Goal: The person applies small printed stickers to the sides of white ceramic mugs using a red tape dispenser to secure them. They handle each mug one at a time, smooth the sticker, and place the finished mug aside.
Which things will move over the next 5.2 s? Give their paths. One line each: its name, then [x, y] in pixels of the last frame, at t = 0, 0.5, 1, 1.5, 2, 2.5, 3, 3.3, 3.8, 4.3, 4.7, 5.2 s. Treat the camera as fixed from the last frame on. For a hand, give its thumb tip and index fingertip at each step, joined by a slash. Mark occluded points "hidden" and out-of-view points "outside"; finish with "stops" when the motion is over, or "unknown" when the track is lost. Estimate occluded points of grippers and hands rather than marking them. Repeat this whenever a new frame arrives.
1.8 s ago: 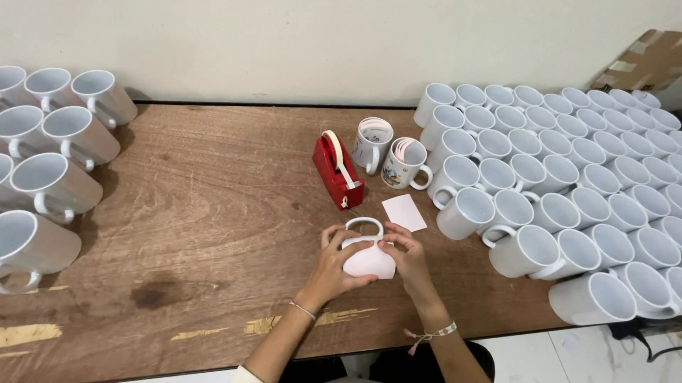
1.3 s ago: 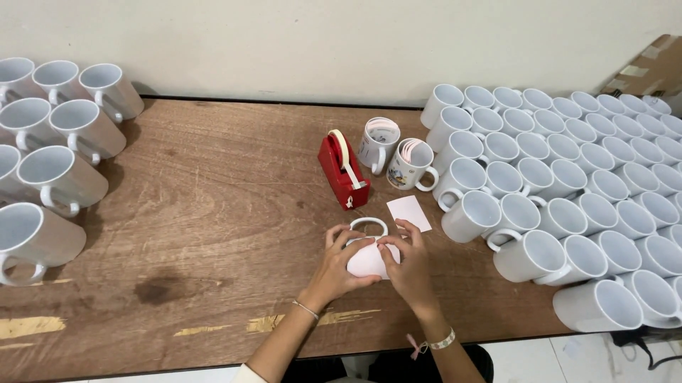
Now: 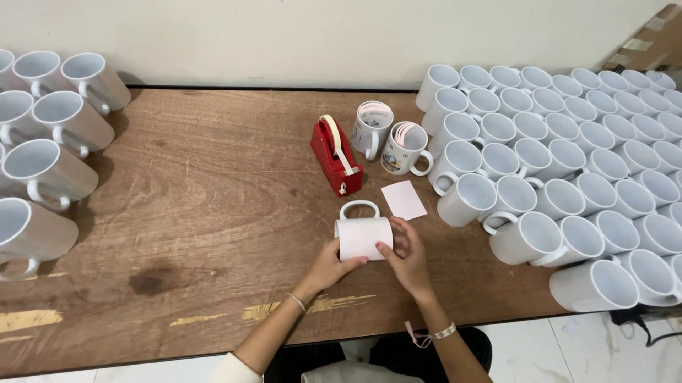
white ceramic mug: [364, 237] [364, 230] [355, 227] [343, 223] stops
pale pink paper sticker: [364, 239] [364, 230] [356, 228] [345, 224] stops
small piece of tape: hidden hidden hidden [350, 172] [372, 183] [357, 235] [382, 225] [380, 228] [353, 240] hidden hidden hidden
left hand: [369, 263]/[359, 248] [367, 249]/[358, 233] [362, 245]/[350, 230] [350, 242]/[339, 226] stops
right hand: [375, 244]/[391, 217] [381, 244]/[391, 218] [363, 167]/[365, 159] [354, 166]/[355, 164] [373, 188]/[373, 181] [355, 235]/[364, 232] [381, 229]/[398, 221] [381, 233]/[402, 221] [354, 238]/[376, 223] [355, 228]/[382, 219] [352, 234]/[372, 216] [351, 242]/[371, 214]

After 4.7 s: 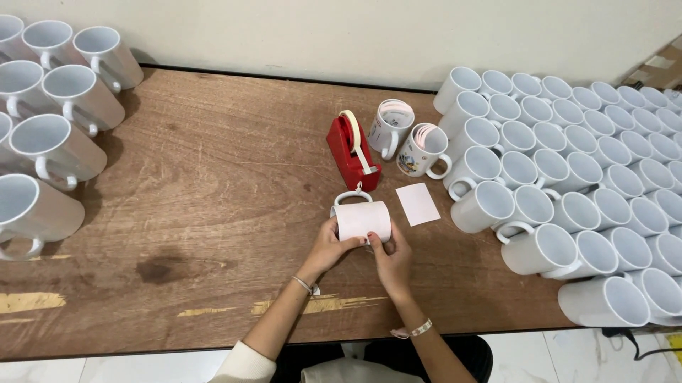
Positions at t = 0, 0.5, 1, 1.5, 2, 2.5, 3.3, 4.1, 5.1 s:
white ceramic mug: [362, 220] [360, 218] [360, 218] [364, 230] [367, 229] [371, 225] [370, 227] [380, 241] [373, 237]
pale pink paper sticker: [362, 220] [361, 218] [361, 218] [365, 231] [370, 243] [376, 245] [375, 248] hidden hidden
left hand: [369, 240]/[361, 222] [368, 236]/[357, 220] [367, 236]/[356, 219] [369, 256]/[363, 233] [363, 219]/[350, 220] [377, 234]/[372, 243] [380, 240]/[372, 248] [375, 241]/[374, 235] [362, 232]/[367, 224]
right hand: [368, 233]/[389, 216] [366, 241]/[387, 213] [364, 239]/[384, 212] [397, 229]/[395, 207] [381, 239]/[391, 201] [384, 241]/[394, 214] [386, 240]/[391, 220] [393, 251]/[398, 214] [401, 110]/[400, 106]

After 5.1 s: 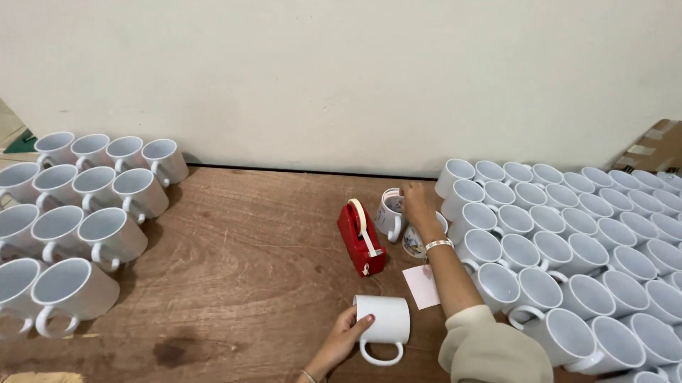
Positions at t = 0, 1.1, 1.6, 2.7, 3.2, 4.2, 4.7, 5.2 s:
pale pink paper sticker: hidden [381, 312] [385, 312] [383, 307] [383, 311] [388, 330] [384, 331] [381, 334]
small piece of tape: hidden hidden hidden hidden [375, 251] [386, 301] hidden hidden
left hand: [371, 316]/[376, 308] [384, 316]/[375, 310] [387, 325]/[380, 297] [389, 319]/[376, 293] [387, 323]/[375, 297] [394, 348]/[385, 316] stops
right hand: [405, 199]/[403, 195] [392, 324]/[392, 300] [420, 308]/[412, 290] [409, 292]/[408, 275] [376, 250]/[374, 249] [389, 302]/[387, 299] [388, 308]/[388, 305] [394, 310]/[383, 310]

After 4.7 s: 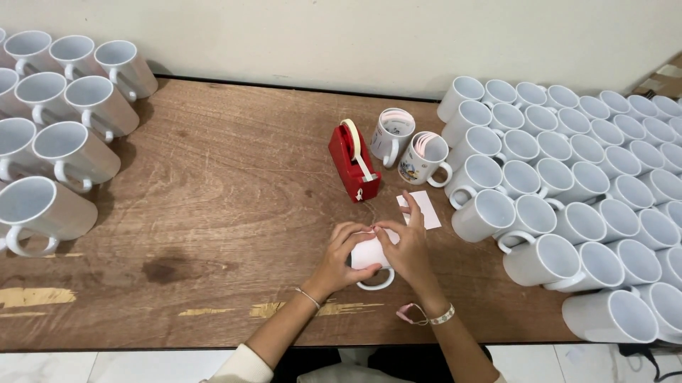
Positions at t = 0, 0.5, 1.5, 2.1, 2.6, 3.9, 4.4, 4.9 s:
white ceramic mug: [375, 253] [374, 253] [374, 254] [374, 251] [374, 240] stops
pale pink paper sticker: [372, 251] [369, 253] [367, 255] [371, 250] [374, 232] [370, 225] [371, 225] [372, 232]
small piece of tape: hidden hidden hidden hidden [366, 174] [382, 238] hidden hidden
left hand: [382, 265]/[374, 236] [382, 267]/[375, 238] [381, 267]/[374, 239] [382, 265]/[374, 235] [378, 244]/[367, 218] [375, 237]/[365, 213] [375, 238]/[365, 213] [376, 245]/[366, 217]
right hand: [378, 230]/[377, 227] [384, 231]/[372, 232] [369, 226]/[376, 230] [378, 218]/[389, 226] [368, 172]/[366, 171] [383, 237]/[384, 232] [382, 229]/[399, 222] [383, 238]/[397, 216]

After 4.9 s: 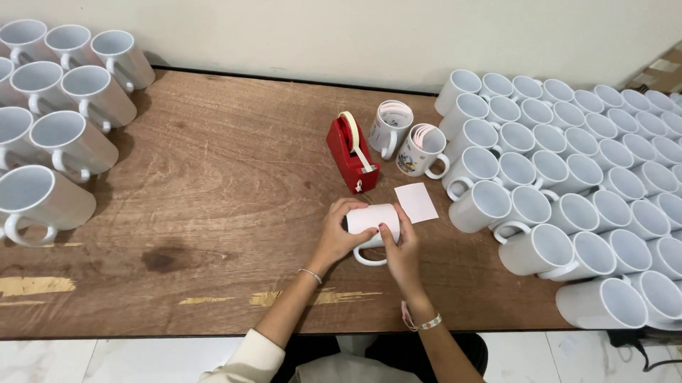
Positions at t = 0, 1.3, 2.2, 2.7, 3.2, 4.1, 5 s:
white ceramic mug: [373, 227] [374, 230] [334, 220] [260, 217] stops
white ceramic mug: [480, 206] [480, 206] [480, 206] [480, 206] [486, 207] [371, 230] [365, 221]
pale pink printed paper sticker: [416, 202] [416, 202] [416, 202] [416, 202] [416, 202] [416, 202] [433, 199]
left hand: [376, 233]/[366, 206] [381, 239]/[368, 213] [329, 205]/[325, 194] [241, 204]/[243, 185] [481, 216]/[505, 199] [373, 233]/[368, 220] [354, 203]/[348, 205]
right hand: [382, 226]/[397, 204] [386, 246]/[400, 213] [366, 230]/[365, 244] [278, 231]/[277, 238] [469, 246]/[493, 238] [394, 221]/[388, 229] [446, 209]/[425, 203]

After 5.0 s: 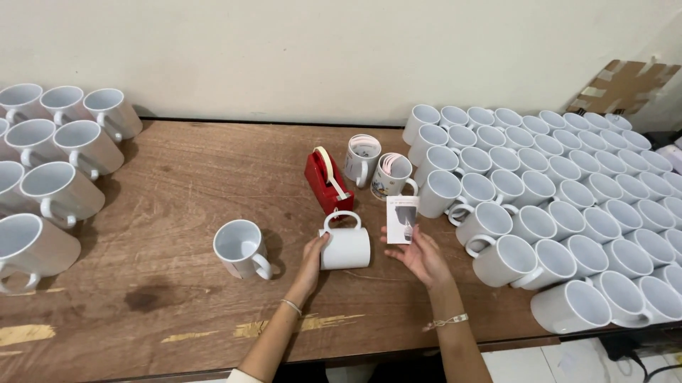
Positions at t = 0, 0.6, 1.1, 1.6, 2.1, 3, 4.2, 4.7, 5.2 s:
pale pink printed paper sticker: [402, 219] [359, 251] [344, 246] [347, 250] [346, 244] [344, 246] stops
small piece of tape: hidden hidden hidden hidden hidden hidden [349, 203] [371, 213] [345, 232]
left hand: [332, 229]/[328, 233] [321, 221]/[325, 224] [341, 245]/[337, 234] [349, 266]/[345, 231] [348, 268]/[338, 232] stops
right hand: [415, 227]/[396, 224] [363, 253]/[358, 244] [347, 266]/[352, 232] [360, 265]/[357, 232] [383, 256]/[387, 224] [379, 255]/[388, 227] [350, 209]/[349, 206] [372, 216]/[372, 210] [347, 237]/[351, 231]

